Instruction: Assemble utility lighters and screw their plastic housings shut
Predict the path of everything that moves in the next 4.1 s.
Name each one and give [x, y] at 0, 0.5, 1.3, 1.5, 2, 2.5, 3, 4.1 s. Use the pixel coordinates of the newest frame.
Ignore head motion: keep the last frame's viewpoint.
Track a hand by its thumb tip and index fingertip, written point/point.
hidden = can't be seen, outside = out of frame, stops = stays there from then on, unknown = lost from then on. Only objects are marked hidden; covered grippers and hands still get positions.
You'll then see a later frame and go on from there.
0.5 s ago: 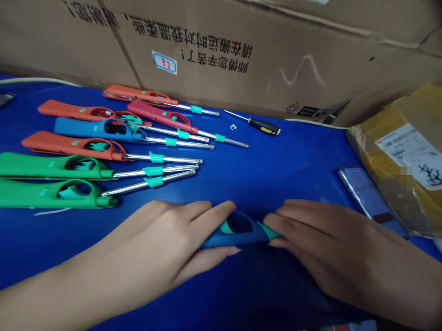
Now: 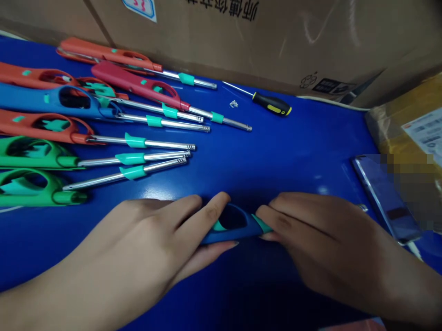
blue utility lighter: [236, 224] [234, 214] [303, 92] [315, 89] [313, 104] stops
green lighter housing base half: [24, 190] [24, 190] [24, 190] [24, 190] [24, 190] [24, 190] [188, 220] [226, 216]
green lighter housing cover half: [22, 186] [22, 186] [22, 186] [22, 186] [22, 186] [22, 186] [187, 224] [216, 201]
metal lighter nozzle tube with wires: [130, 173] [130, 173] [130, 173] [130, 173] [130, 173] [130, 173] [228, 202] [305, 212]
left hand: [224, 249]/[229, 201] [225, 236]/[224, 195] [308, 110]/[321, 81] [320, 102]/[330, 77] [352, 78]/[351, 58] unknown
right hand: [278, 231]/[264, 242] [262, 229]/[248, 215] [266, 227]/[254, 237] [264, 217]/[253, 228] [270, 202]/[261, 219] [261, 234]/[251, 248] [256, 291]/[237, 237] [305, 234]/[306, 242]

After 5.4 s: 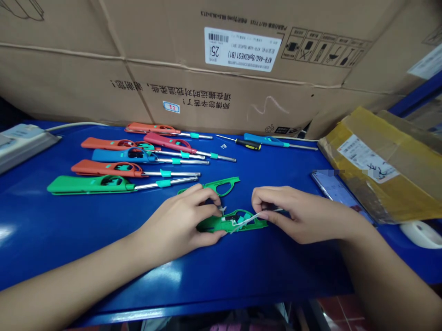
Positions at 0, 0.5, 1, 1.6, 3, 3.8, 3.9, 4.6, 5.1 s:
green lighter housing base half: [228, 223] [228, 227] [229, 232] [232, 235] [235, 242] stops
metal lighter nozzle tube with wires: [278, 210] [272, 209] [265, 214] [272, 205] [270, 204] [276, 206] [279, 202] [280, 212] [269, 206]
clear lighter fuel tank: [215, 213] [220, 211] [221, 212] [219, 212] [220, 211] [211, 201] stops
teal plastic trigger: [243, 218] [243, 218] [243, 218] [243, 218] [243, 218] [243, 218] [243, 218] [243, 218] [254, 190]
left hand: [223, 232]/[222, 219] [226, 234]/[224, 222] [231, 240]/[224, 227] [230, 245]/[227, 229] [226, 232]/[238, 220] [217, 256]/[211, 236] [216, 253]/[209, 230] [207, 202]/[203, 199] [207, 203]/[208, 193]
right hand: [260, 212]/[265, 220] [241, 232]/[248, 226] [240, 225]/[245, 225] [247, 224]/[253, 222] [255, 204]/[256, 210] [263, 213]/[264, 212] [263, 207]/[265, 207] [261, 216]/[259, 209] [256, 194]/[248, 188]

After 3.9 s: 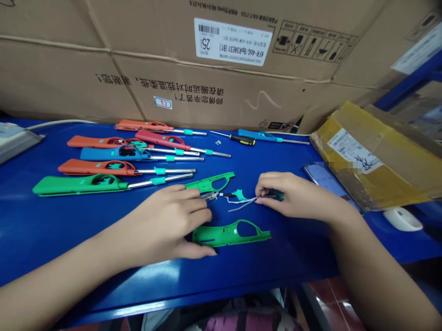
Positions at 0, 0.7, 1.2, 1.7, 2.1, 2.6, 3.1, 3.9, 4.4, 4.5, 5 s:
green lighter housing base half: [231, 235] [231, 235] [231, 235] [232, 236] [228, 224] stops
metal lighter nozzle tube with wires: [274, 195] [274, 204] [264, 199] [264, 199] [264, 199] [264, 199] [267, 203] [271, 208] [279, 214] [275, 215] [275, 215]
clear lighter fuel tank: [207, 197] [207, 193] [209, 192] [214, 191] stops
teal plastic trigger: [239, 195] [239, 195] [249, 185] [251, 185] [251, 185] [239, 195] [224, 196] [218, 195] [234, 212] [235, 213] [260, 184]
left hand: [214, 246]/[206, 224] [203, 198]/[199, 195] [203, 198]/[204, 189] [223, 232]/[221, 215] [220, 238]/[221, 222] [232, 210]/[229, 194] [224, 192]/[219, 184] [225, 197]/[217, 188] [233, 216]/[231, 205] [235, 219]/[233, 203] [238, 220]/[239, 203]
right hand: [258, 200]/[260, 200] [256, 209]/[254, 202] [251, 188]/[243, 183] [246, 185]/[243, 184] [252, 186]/[244, 180] [238, 197]/[234, 189] [246, 186]/[253, 193] [247, 208]/[248, 207] [237, 204]/[232, 193] [232, 212]/[229, 196] [248, 183]/[245, 182]

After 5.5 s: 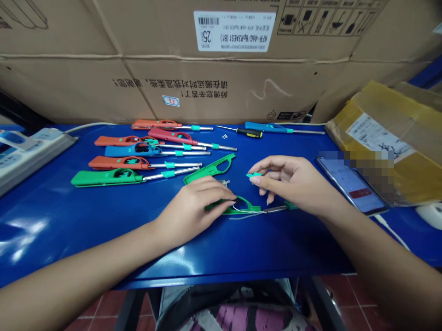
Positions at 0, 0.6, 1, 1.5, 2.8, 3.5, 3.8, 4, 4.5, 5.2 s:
green lighter housing base half: [231, 208] [231, 208] [231, 208] [231, 208] [219, 212] [225, 210] [229, 207] stops
metal lighter nozzle tube with wires: [282, 208] [282, 208] [282, 208] [282, 208] [282, 208] [282, 208] [282, 208] [273, 205] [270, 207] [277, 204]
teal plastic trigger: [254, 175] [245, 198] [243, 200] [239, 199] [233, 207] [237, 209] [241, 207] stops
left hand: [233, 205]/[239, 203] [224, 203]/[233, 199] [226, 202]/[235, 203] [230, 197]/[232, 195] [219, 218]/[226, 203] [224, 218]/[227, 207] [224, 215]/[226, 208] [224, 212]/[227, 205] [224, 211]/[227, 205] [219, 214]/[237, 201]
right hand: [247, 182]/[247, 176] [243, 201]/[241, 197] [239, 201]/[238, 196] [234, 197]/[237, 190] [225, 202]/[225, 201] [233, 198]/[234, 203] [246, 194]/[247, 199] [251, 204]/[246, 205] [249, 206]/[244, 211] [252, 210]/[251, 202]

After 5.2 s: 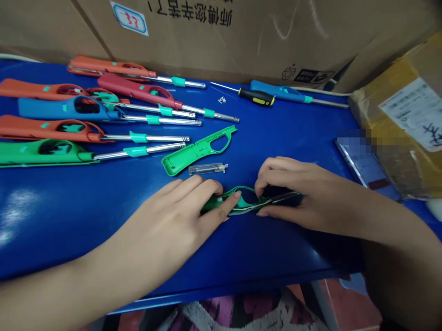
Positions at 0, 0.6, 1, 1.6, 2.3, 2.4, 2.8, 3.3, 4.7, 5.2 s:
metal lighter nozzle tube with wires: [287, 197] [279, 197] [285, 197] [298, 198] [300, 206] [300, 206] [300, 209] [301, 213] [282, 198] [284, 196]
left hand: [214, 215]/[240, 197] [223, 216]/[237, 199] [221, 217]/[238, 200] [219, 214]/[239, 197] [222, 215]/[243, 200] [222, 215]/[243, 200] [221, 214]/[243, 201] [222, 216]/[245, 203] [224, 215]/[235, 198] [232, 212]/[236, 198]
right hand: [260, 210]/[260, 199] [251, 205]/[254, 205] [255, 202]/[256, 191] [286, 203]/[276, 197] [287, 208]/[276, 210] [287, 210]/[275, 210] [290, 215]/[279, 215] [290, 218]/[276, 217] [244, 212]/[243, 204] [252, 207]/[249, 211]

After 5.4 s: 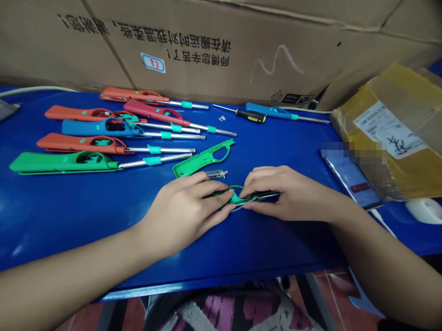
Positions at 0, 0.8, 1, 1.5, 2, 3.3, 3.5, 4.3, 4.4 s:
green lighter housing base half: [228, 198] [227, 200] [223, 201] [221, 202] [220, 202] [225, 204] stops
metal lighter nozzle tube with wires: [273, 195] [273, 197] [272, 198] [272, 200] [271, 200] [275, 196] [275, 197] [286, 194] [286, 194]
left hand: [230, 207]/[234, 197] [231, 205]/[236, 199] [230, 204]/[237, 198] [229, 205]/[237, 196] [225, 207]/[236, 192] [226, 214]/[237, 197] [227, 214]/[237, 197] [215, 188]/[222, 174] [215, 187]/[220, 174]
right hand: [246, 203]/[243, 206] [246, 202]/[243, 208] [247, 203]/[242, 209] [245, 205]/[243, 210] [245, 204]/[243, 210] [246, 203]/[251, 204] [246, 205]/[254, 205] [246, 207]/[245, 211] [247, 206]/[247, 211]

